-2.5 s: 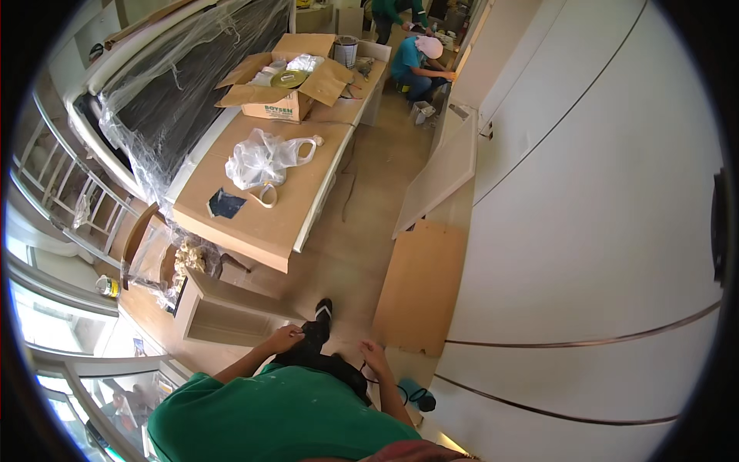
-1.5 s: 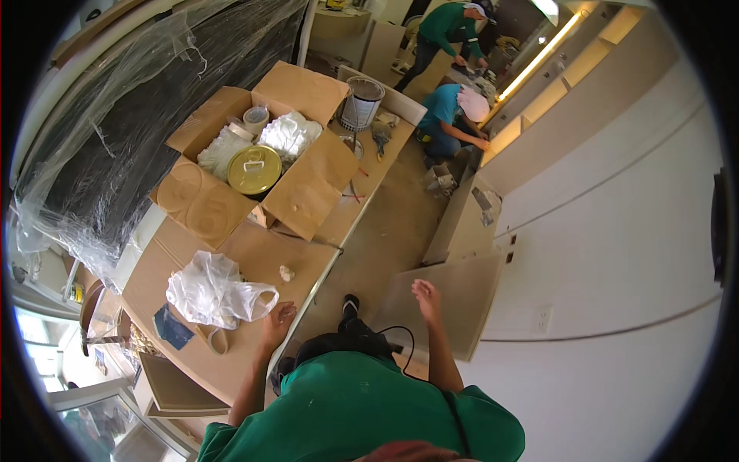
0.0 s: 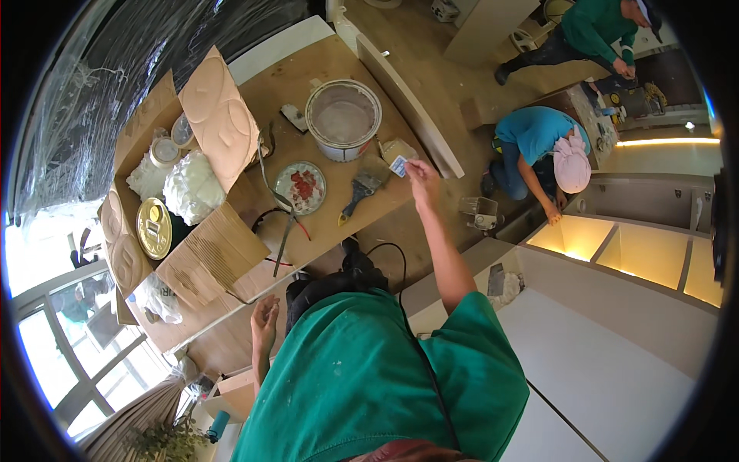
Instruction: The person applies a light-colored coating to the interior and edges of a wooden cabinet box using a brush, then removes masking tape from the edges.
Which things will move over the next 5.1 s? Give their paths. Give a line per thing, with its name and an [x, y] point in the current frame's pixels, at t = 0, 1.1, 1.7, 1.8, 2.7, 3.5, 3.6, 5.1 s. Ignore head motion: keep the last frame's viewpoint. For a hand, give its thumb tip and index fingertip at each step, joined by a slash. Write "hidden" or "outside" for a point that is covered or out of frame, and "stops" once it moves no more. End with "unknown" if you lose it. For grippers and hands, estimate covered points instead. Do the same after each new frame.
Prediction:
small blue and white packet: [400, 166] [344, 175] [344, 175] [344, 175] [344, 175] hidden hidden hidden
thin red and white paintbrush: hidden hidden [427, 114] [435, 127] [491, 234] [324, 292] [302, 305] [119, 393]
small cut-down container of beige paint: [397, 151] [397, 151] [397, 151] [397, 151] [399, 156] [252, 304] [241, 316] [134, 416]
left hand: [275, 306]/[273, 296] [310, 281]/[309, 271] [381, 177]/[380, 178] [390, 174]/[389, 178] [395, 169]/[395, 169] [263, 299]/[264, 301] [253, 311]/[254, 312] [147, 409]/[150, 410]
right hand: [406, 163]/[406, 161] [375, 131]/[380, 132] [398, 136]/[402, 134] [401, 137]/[405, 135] [465, 218]/[471, 219] [288, 289]/[284, 283] [269, 304]/[264, 298] [132, 401]/[132, 404]

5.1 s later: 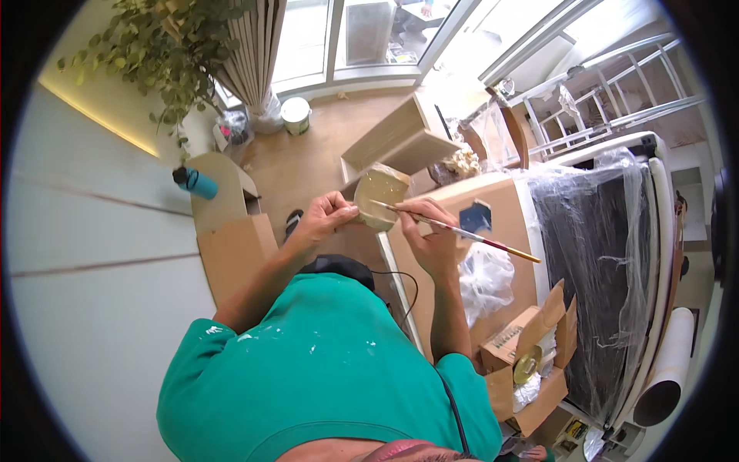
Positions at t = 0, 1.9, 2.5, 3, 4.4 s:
thin red and white paintbrush: [458, 231] [352, 156] [337, 156] [328, 152] [334, 120]
small cut-down container of beige paint: [380, 198] [378, 129] [368, 130] [360, 124] [370, 112]
left hand: [354, 208]/[347, 212] [362, 133]/[362, 131] [357, 135]/[358, 132] [363, 134]/[362, 134] [379, 117]/[373, 129]
right hand: [406, 214]/[401, 206] [360, 149]/[360, 152] [343, 153]/[342, 156] [340, 154]/[342, 155] [342, 125]/[346, 125]

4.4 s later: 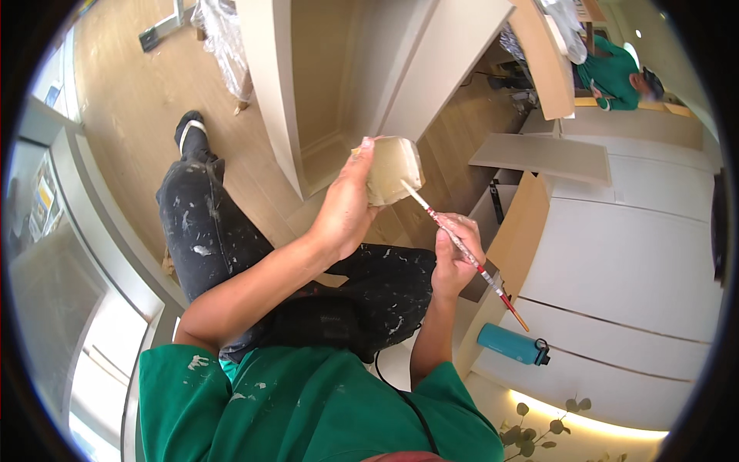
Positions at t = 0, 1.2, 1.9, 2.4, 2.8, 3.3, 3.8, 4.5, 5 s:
thin red and white paintbrush: [468, 254] [481, 244] [462, 255] [428, 261] [424, 260] [433, 263] [437, 262] [435, 297] [443, 277]
small cut-down container of beige paint: [393, 170] [387, 164] [349, 141] [125, 156] [135, 138] [122, 139] [174, 150] [310, 220] [348, 232]
left hand: [365, 140]/[394, 147] [357, 132]/[388, 140] [317, 111]/[349, 115] [95, 156]/[132, 119] [113, 139]/[144, 104] [103, 143]/[133, 103] [133, 148]/[178, 120] [273, 205]/[315, 194] [310, 208]/[350, 202]
right hand: [439, 229]/[442, 221] [461, 223]/[461, 211] [449, 238]/[449, 227] [416, 248]/[413, 237] [414, 250]/[410, 241] [413, 250]/[414, 239] [427, 250]/[421, 240] [412, 280]/[410, 269] [399, 257]/[393, 248]

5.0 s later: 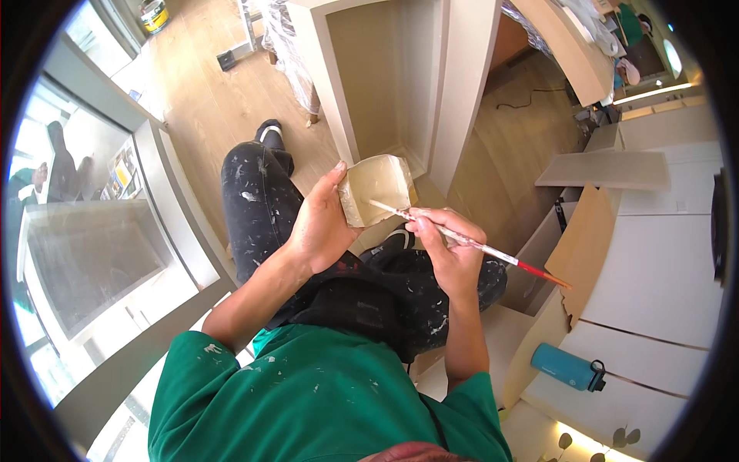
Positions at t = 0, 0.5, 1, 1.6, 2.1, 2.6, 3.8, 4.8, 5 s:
thin red and white paintbrush: [471, 243] [479, 240] [488, 174] [410, 171] [403, 169] [400, 168] [399, 171] [405, 170] [412, 165]
small cut-down container of beige paint: [376, 189] [354, 165] [271, 73] [235, 90] [231, 95] hidden [230, 95] hidden hidden
left hand: [341, 161]/[381, 166] [317, 141]/[362, 141] [230, 74]/[267, 56] [207, 93]/[227, 73] [204, 95]/[222, 78] unknown
right hand: [425, 218]/[420, 209] [430, 218]/[428, 203] [456, 157]/[449, 148] [389, 185]/[391, 190] [387, 183]/[389, 185] [384, 185]/[387, 184] [387, 186]/[388, 185] [389, 187]/[390, 186] [398, 181]/[400, 180]

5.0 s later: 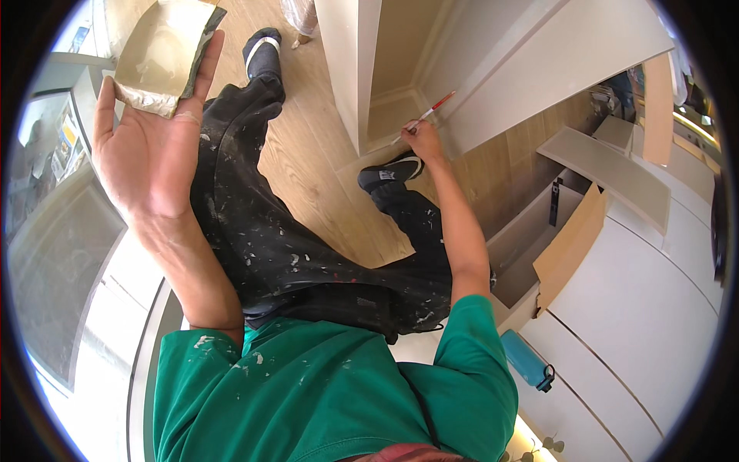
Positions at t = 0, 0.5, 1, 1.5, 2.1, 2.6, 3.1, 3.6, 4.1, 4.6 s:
thin red and white paintbrush: [424, 117] [409, 118] [424, 116] [410, 123] [409, 126] [431, 118] [545, 216] [537, 285] [550, 288] [537, 323]
small cut-down container of beige paint: hidden [169, 54] [170, 56] [170, 55] [170, 54] [172, 50] [264, 78] [436, 215] stops
right hand: [403, 132]/[404, 130] [396, 134]/[397, 132] [410, 128]/[411, 127] [386, 136]/[387, 135] [383, 140]/[385, 139] [411, 130]/[413, 129] [511, 179]/[511, 167] [490, 257]/[490, 245] [488, 265]/[486, 255] [500, 285]/[507, 286]

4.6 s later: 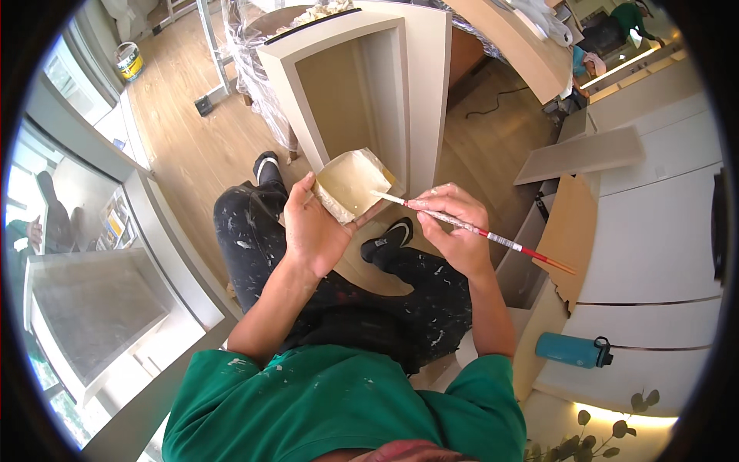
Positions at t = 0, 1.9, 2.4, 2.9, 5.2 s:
thin red and white paintbrush: [475, 230] [404, 171] [401, 179] [400, 178] [401, 170]
small cut-down container of beige paint: [352, 185] [184, 129] [183, 129] [183, 131] hidden
left hand: [315, 175]/[355, 161] [168, 140]/[177, 113] stops
right hand: [421, 213]/[416, 203] [392, 184]/[392, 187] [389, 195]/[391, 196] [391, 193]/[393, 193] [401, 184]/[406, 182]

